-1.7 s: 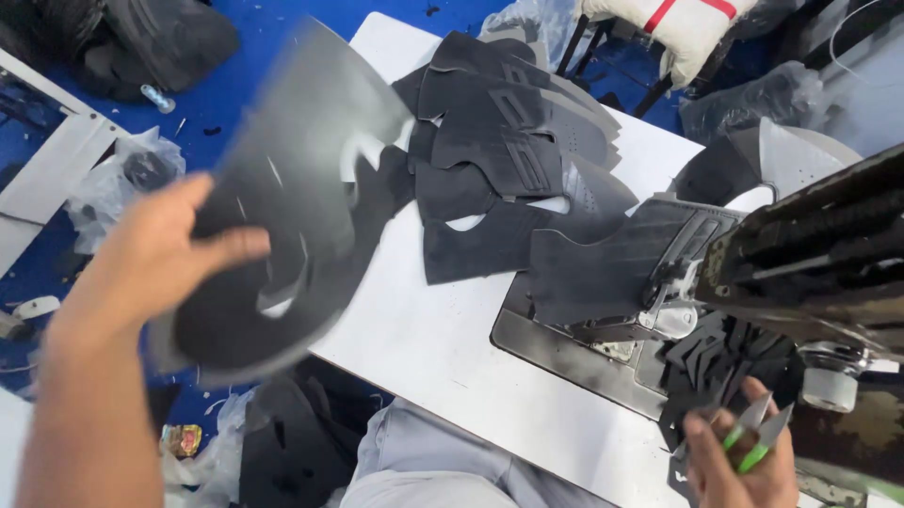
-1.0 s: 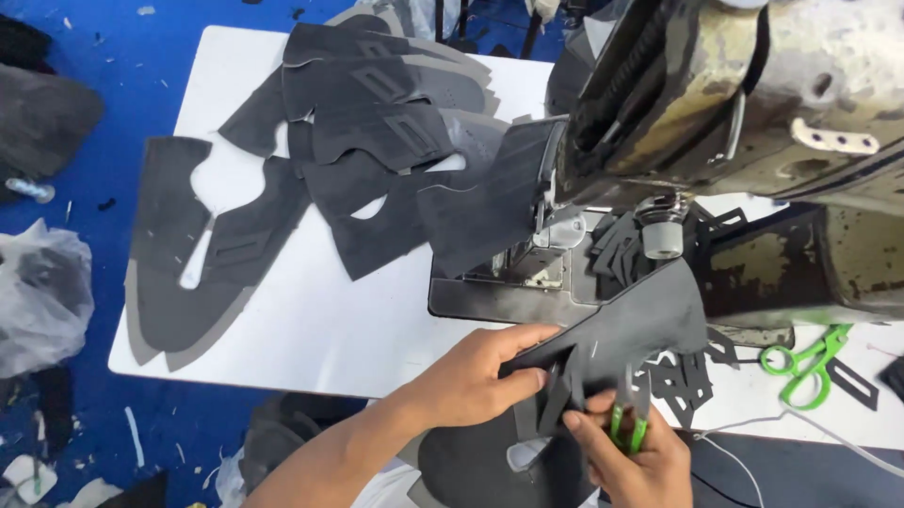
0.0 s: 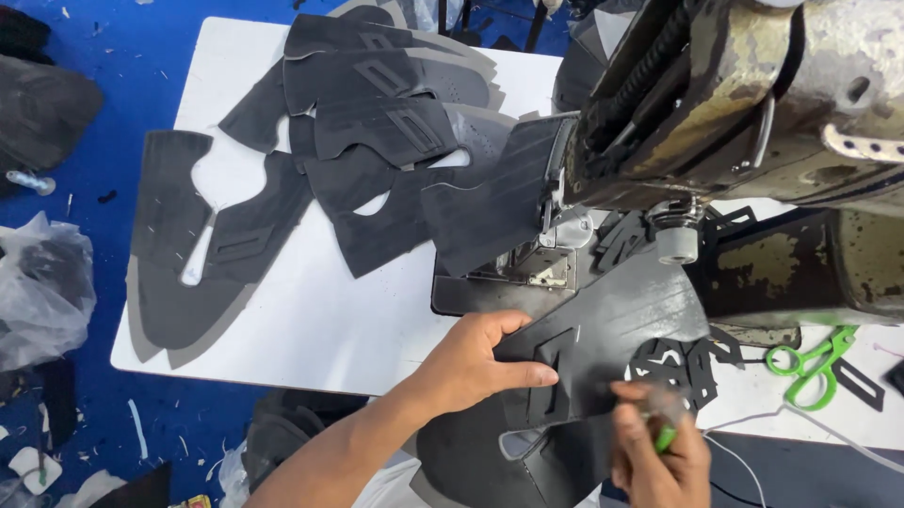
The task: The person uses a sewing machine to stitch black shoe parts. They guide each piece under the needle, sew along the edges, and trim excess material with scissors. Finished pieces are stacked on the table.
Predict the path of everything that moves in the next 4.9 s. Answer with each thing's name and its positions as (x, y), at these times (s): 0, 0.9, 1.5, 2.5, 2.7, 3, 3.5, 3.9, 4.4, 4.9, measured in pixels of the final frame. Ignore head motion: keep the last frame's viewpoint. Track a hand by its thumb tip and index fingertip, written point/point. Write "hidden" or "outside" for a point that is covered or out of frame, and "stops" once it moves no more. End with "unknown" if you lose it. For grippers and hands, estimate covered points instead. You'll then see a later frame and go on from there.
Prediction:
green-handled thread snips: (661, 428) (602, 382) (579, 328) (588, 266) (585, 255) (594, 262) (544, 337) (513, 382) (459, 291) (436, 280)
black shoe upper: (558, 388) (545, 355) (500, 325) (484, 278) (477, 270) (478, 264) (553, 256) (544, 261) stops
black shoe upper: (508, 190) (508, 190) (508, 190) (508, 190) (508, 190) (508, 190) (508, 190) (525, 89) (412, 107) (329, 158)
small black slotted trim piece: (551, 370) (536, 334) (486, 269) (475, 197) (474, 182) (488, 165) (477, 159) (457, 193) stops
left hand: (550, 380)/(550, 349) (547, 330)/(530, 323) (521, 273)/(500, 278) (522, 242)/(514, 181) (508, 237)/(522, 175) (503, 226)/(515, 174) (518, 215)/(471, 184) (433, 134)/(393, 96) (402, 194)/(347, 200) (376, 239)/(355, 255)
right hand: (621, 409)/(621, 394) (554, 390)/(559, 354) (523, 329)/(535, 294) (534, 266)/(568, 257) (536, 250)/(565, 246) (559, 247)/(581, 245) (531, 438)/(542, 426) (530, 382)/(511, 404) (471, 305)/(452, 326) (452, 253)/(424, 295)

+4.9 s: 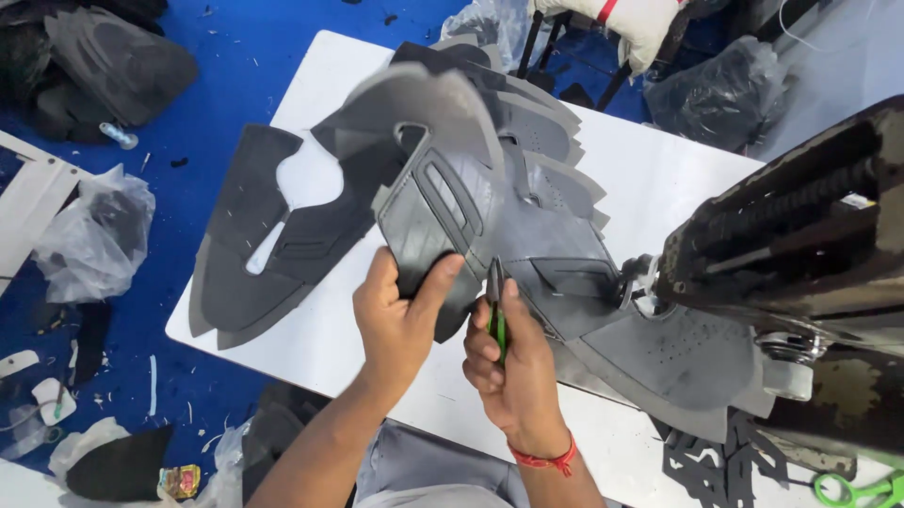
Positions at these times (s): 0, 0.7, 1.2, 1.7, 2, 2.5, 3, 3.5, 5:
green-handled thread snips: (497, 310) (621, 409) (684, 360) (687, 341) (691, 328) (697, 426) (692, 372) (680, 345) (681, 409)
black shoe upper: (607, 317) (589, 323) (607, 316) (608, 292) (600, 274) (537, 292) (563, 360) (562, 334) (587, 335)
black shoe upper: (431, 176) (463, 10) hidden hidden hidden hidden hidden hidden hidden
small black slotted trim piece: (572, 278) (585, 295) (590, 302) (595, 275) (604, 258) (610, 298) (614, 336) (609, 309) hidden
left hand: (453, 261)/(427, 271) (591, 321)/(599, 266) (610, 332)/(595, 271) (618, 324)/(603, 237) (624, 313)/(601, 211) (572, 346)/(561, 377) (591, 328)/(584, 281) (588, 295)/(589, 255) (592, 307)/(592, 292)
right hand: (518, 287)/(483, 323) (592, 376)/(638, 333) (640, 351)/(660, 313) (647, 323)/(662, 298) (657, 305)/(653, 301) (668, 388)/(703, 352) (640, 362)/(659, 325) (649, 319)/(658, 311) (633, 383)/(646, 371)

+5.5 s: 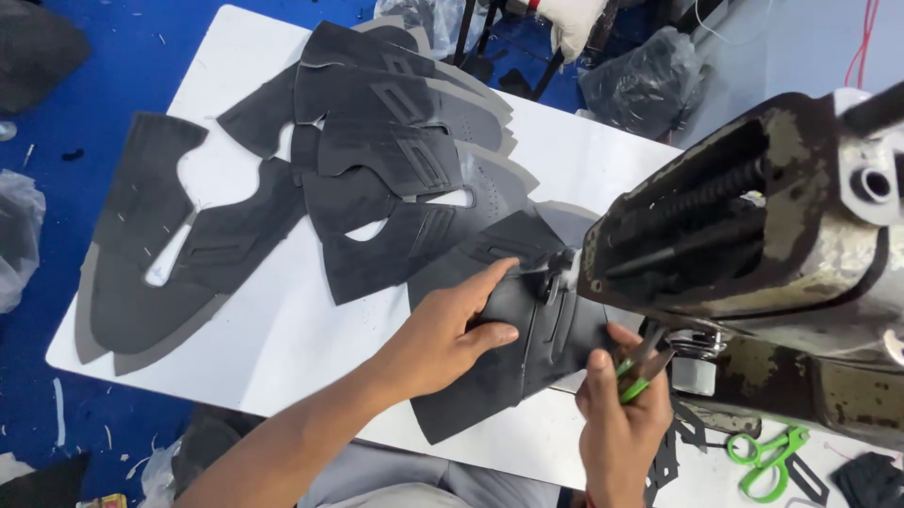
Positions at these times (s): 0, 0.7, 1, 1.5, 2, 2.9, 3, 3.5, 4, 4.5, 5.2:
green-handled thread snips: (640, 367) (639, 315) (649, 325) (664, 340) (678, 354) (597, 455) (603, 444) (583, 442) (580, 443) (583, 451) (571, 422)
black shoe upper: (508, 317) (514, 272) (535, 208) (525, 248) stops
black shoe upper: (174, 247) (174, 247) (174, 247) (181, 239) (99, 289) (525, 440) (526, 440) (509, 434) (512, 432) (510, 433) (497, 404)
small black slotted trim piece: (494, 251) (538, 159) (560, 111) (583, 149) stops
small black slotted trim piece: hidden hidden hidden hidden (637, 350) (557, 423) (558, 427) (528, 421) (524, 415) (521, 418) (507, 388)
left hand: (514, 334)/(513, 262) (528, 257)/(544, 192) (507, 227)/(520, 172) (144, 243)/(76, 224) (53, 262)/(27, 239) (512, 422)/(529, 380) (512, 422)/(525, 376) (507, 413)/(528, 384) (524, 417)/(526, 387) (522, 419)/(518, 378) (525, 360)/(507, 357)
right hand: (592, 356)/(609, 331) (604, 318)/(596, 285) (611, 306)/(609, 303) (672, 278)/(673, 273) (653, 330)/(649, 331) (560, 476)/(578, 431) (567, 453)/(573, 440) (540, 442)/(550, 426) (544, 439)/(553, 421) (540, 451)/(545, 420) (522, 423)/(535, 381)

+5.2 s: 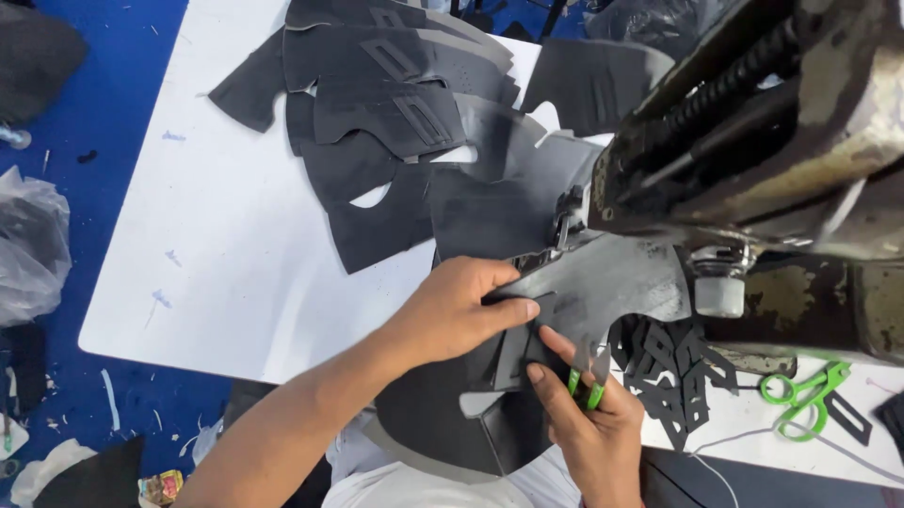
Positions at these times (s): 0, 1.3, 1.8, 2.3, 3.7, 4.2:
green-handled thread snips: (586, 374) (608, 305) (609, 277) hidden hidden hidden
black shoe upper: (523, 190) (523, 190) (523, 190) (523, 190) (353, 109) (312, 167)
black shoe upper: (508, 360) (498, 301) (500, 276) (549, 259) stops
small black slotted trim piece: (517, 343) (518, 254) (534, 218) (521, 203) (511, 228) (511, 228)
left hand: (532, 311)/(515, 310) (543, 267)/(527, 207) (535, 231)/(542, 174) (534, 229)/(492, 192) (409, 208)/(420, 152) (376, 212)/(368, 148)
right hand: (536, 377)/(547, 336) (552, 296)/(586, 280) (564, 256)/(588, 258) unknown

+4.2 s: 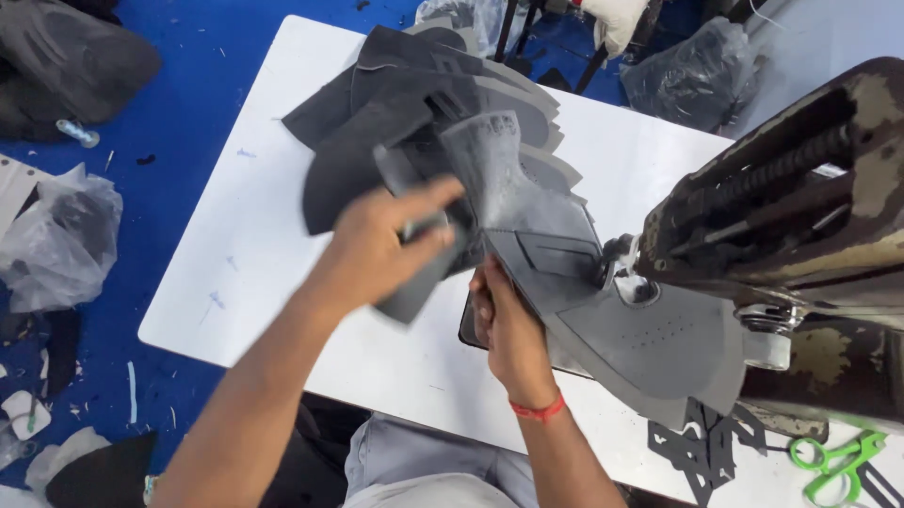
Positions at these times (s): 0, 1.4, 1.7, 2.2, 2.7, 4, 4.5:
green-handled thread snips: hidden (669, 324) (671, 310) (638, 373) (668, 356) hidden (682, 398)
black shoe upper: (395, 183) (413, 174) stops
black shoe upper: (586, 289) (583, 287) (577, 271) (522, 314) (553, 330) (572, 252) (584, 312)
small black slotted trim piece: (558, 257) (576, 256) (591, 244) (566, 312) (596, 310) hidden hidden
left hand: (440, 229)/(440, 172) (593, 283)/(580, 220) (578, 235)/(569, 193) (577, 423)/(587, 426) (571, 301)/(563, 254) (609, 229)/(633, 200) (586, 297)/(578, 278)
right hand: (488, 267)/(475, 292) (634, 304)/(647, 281) (640, 283)/(641, 280) (603, 347)/(646, 303) (620, 341)/(646, 305) (686, 303)/(698, 281) (641, 370)/(656, 355)

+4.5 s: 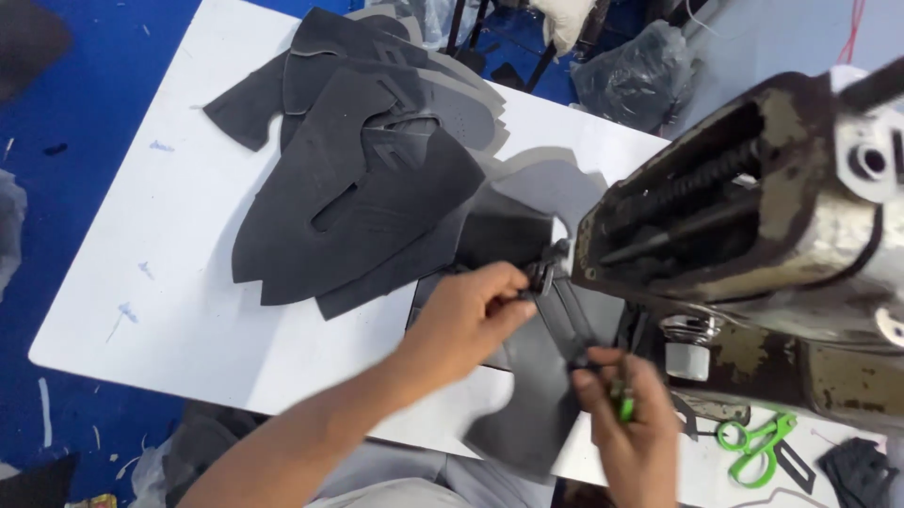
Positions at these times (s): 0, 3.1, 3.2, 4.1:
green-handled thread snips: (623, 399) hidden hidden (418, 375)
black shoe upper: (530, 317) (425, 191) (414, 237) (401, 217)
small black slotted trim piece: hidden (426, 147) (425, 193) (404, 187)
left hand: (530, 306)/(522, 286) (390, 238)/(382, 211) (388, 302)/(378, 258) (360, 313)/(347, 238)

